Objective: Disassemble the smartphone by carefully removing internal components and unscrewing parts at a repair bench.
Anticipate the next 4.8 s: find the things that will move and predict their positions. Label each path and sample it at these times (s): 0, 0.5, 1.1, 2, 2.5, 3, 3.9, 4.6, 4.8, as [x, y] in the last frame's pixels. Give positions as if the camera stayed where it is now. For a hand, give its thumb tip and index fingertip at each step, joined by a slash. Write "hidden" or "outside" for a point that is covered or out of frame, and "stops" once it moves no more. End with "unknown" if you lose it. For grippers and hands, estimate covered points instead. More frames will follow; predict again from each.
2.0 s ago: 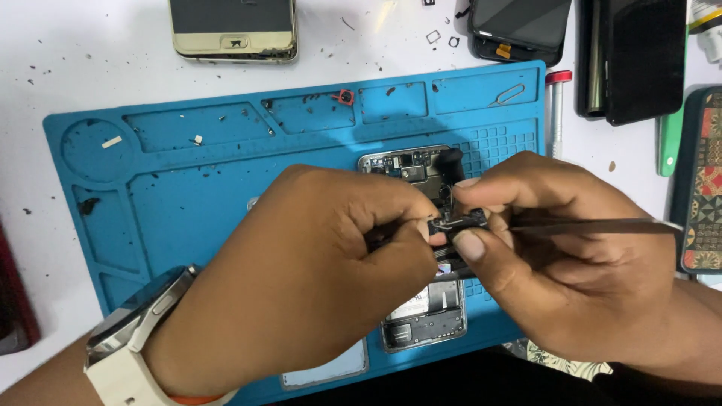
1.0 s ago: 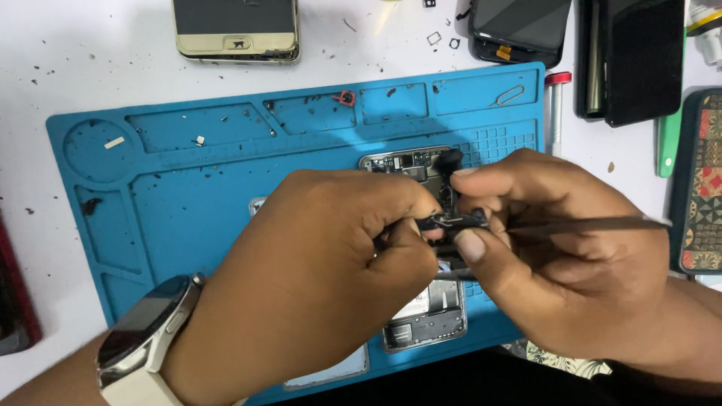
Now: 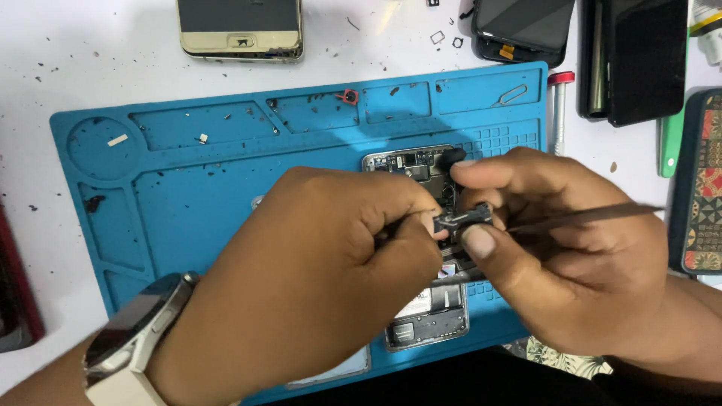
black motherboard cover with foil flap: [455, 237] [451, 240] [442, 241] [463, 232] [465, 243] [388, 102] [403, 118] [442, 196] [425, 202]
metal tweezers: [575, 218] [559, 206] [542, 204] [562, 188] [541, 204] [665, 108] [545, 123] [549, 161] [521, 183]
black and yellow screwdriver: [458, 194] [458, 194] [458, 194] [458, 194] [458, 194] [458, 194] [514, 233] [499, 251] [499, 251]
left hand: [415, 229]/[369, 271] [417, 224]/[399, 236] [389, 205]/[378, 203] [441, 232]/[421, 247] [439, 251]/[394, 265] [397, 199]/[398, 207] [365, 117]/[396, 70] [419, 178]/[427, 133] [390, 173]/[388, 167]
right hand: [474, 233]/[467, 167] [468, 229]/[462, 159] [465, 230]/[455, 163] [490, 219]/[481, 200] [480, 222]/[476, 231] [574, 130]/[560, 102] [523, 129]/[520, 96] [473, 191]/[465, 166] [452, 210]/[437, 163]

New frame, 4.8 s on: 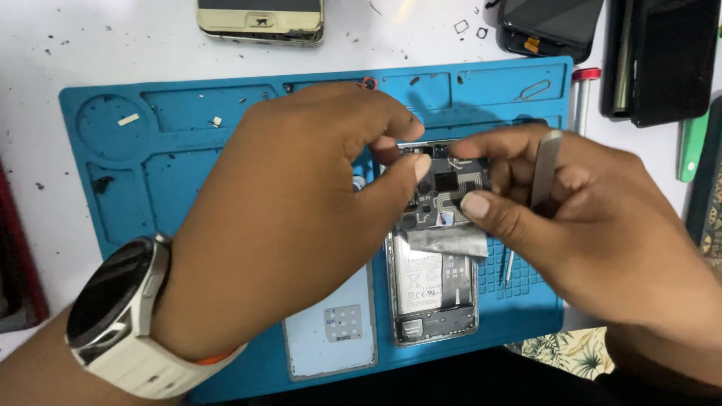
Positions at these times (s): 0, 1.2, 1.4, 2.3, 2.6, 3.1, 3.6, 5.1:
black motherboard cover with foil flap: [444, 194] [422, 190] [423, 189] [430, 184] [433, 182] stops
metal tweezers: [544, 178] [490, 191] [475, 197] [454, 214] [456, 218] [506, 170] [482, 171] [517, 118]
left hand: [414, 161]/[411, 155] [365, 166]/[342, 200] [370, 167]/[333, 211] [377, 186]/[375, 179] [355, 202]/[390, 168] [397, 208]/[394, 168] [407, 199]/[385, 186] [408, 203]/[414, 150]
right hand: [469, 203]/[456, 155] [454, 193]/[464, 176] [451, 203]/[460, 169] [456, 222]/[454, 152] [463, 227]/[466, 151] [467, 186]/[462, 156] [453, 199]/[466, 147] [479, 158]/[479, 141]

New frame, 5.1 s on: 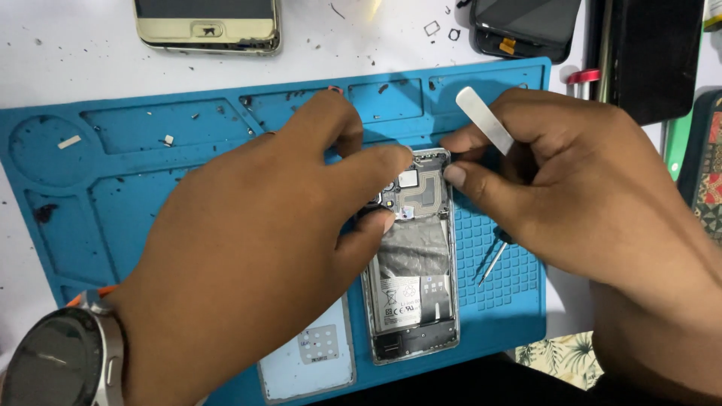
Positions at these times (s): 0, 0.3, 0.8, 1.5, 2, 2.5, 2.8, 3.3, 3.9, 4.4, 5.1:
black motherboard cover with foil flap: [410, 196] [409, 196] [402, 205] [396, 204] [391, 204] [387, 204] [387, 204] [386, 206] [399, 202] [402, 220] [402, 220]
metal tweezers: [492, 127] [484, 128] [419, 220] [417, 220] [407, 221] [406, 224] [405, 223] [406, 223] [454, 184] [535, 108] [467, 156]
left hand: [379, 224]/[383, 169] [378, 228]/[374, 173] [316, 202]/[320, 211] [324, 190]/[316, 223] [325, 181]/[329, 209] [340, 202]/[338, 187] [345, 209]/[339, 182] [330, 214]/[343, 183] [348, 218]/[348, 173] [348, 204]/[346, 145] [271, 229]/[283, 245]
right hand: [454, 170]/[455, 152] [450, 169]/[450, 153] [432, 191]/[402, 165] [417, 217]/[401, 167] [409, 220]/[395, 167] [405, 217]/[393, 167] [407, 217]/[395, 167] [400, 221]/[393, 170] [431, 188]/[443, 153] [525, 123]/[518, 68] [537, 119]/[550, 142]

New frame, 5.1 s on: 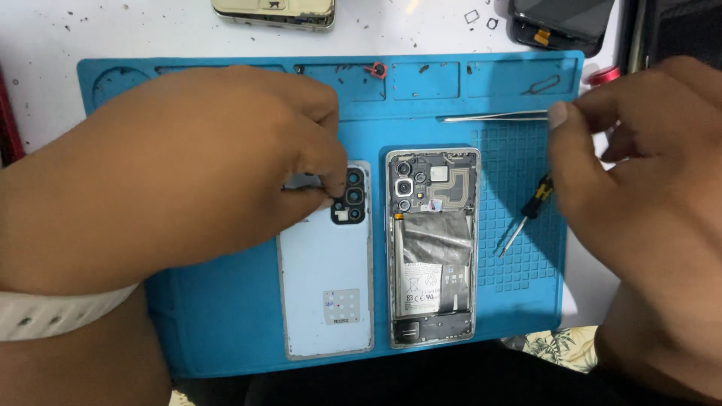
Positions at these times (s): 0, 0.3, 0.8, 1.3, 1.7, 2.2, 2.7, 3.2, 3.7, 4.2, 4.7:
black and yellow screwdriver: [541, 192] [540, 194] [557, 193] [579, 177] [592, 155] [605, 159] [592, 161] [551, 205] [560, 200] stops
left hand: [309, 188]/[317, 206] [307, 180]/[286, 213] [395, 132]/[379, 136] [372, 82]/[379, 97] [398, 135]/[418, 116] [406, 142]/[451, 125] [402, 146]/[453, 125] [392, 128]/[440, 96] [394, 128]/[445, 101] [392, 126]/[445, 101] [398, 126]/[445, 100]
right hand: [567, 104]/[579, 126] [550, 127]/[589, 117] [595, 142]/[618, 105] [619, 143]/[645, 70] [675, 123]/[626, 134] [703, 165]/[626, 135] [676, 171]/[607, 138] [671, 254]/[590, 176] [648, 239]/[601, 169] [598, 209]/[585, 199] [601, 213]/[584, 178]

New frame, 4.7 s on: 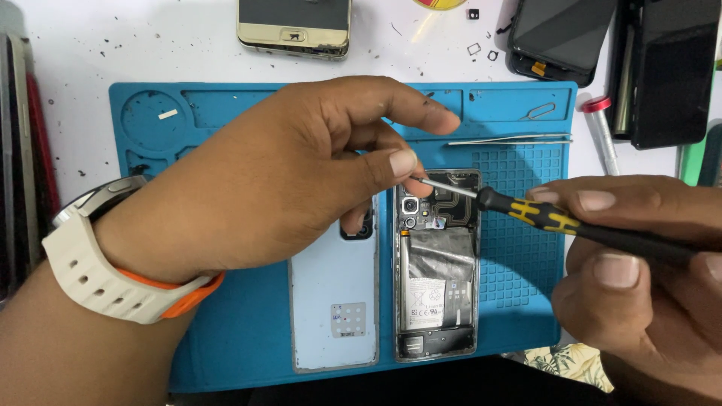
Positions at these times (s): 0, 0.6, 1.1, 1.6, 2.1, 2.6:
black and yellow screwdriver: [562, 222] [582, 225] [574, 237] [557, 234] [551, 225] [554, 223]
tiny screw: [416, 178] [437, 188] hidden hidden hidden hidden
left hand: [415, 155]/[455, 130] [404, 150]/[432, 117] [373, 202]/[381, 218] [374, 212]/[389, 217] stops
right hand: [597, 235]/[581, 202] [626, 270]/[589, 199] [621, 247]/[578, 208] [591, 232]/[589, 192] [597, 242]/[638, 175] [614, 233]/[593, 229]

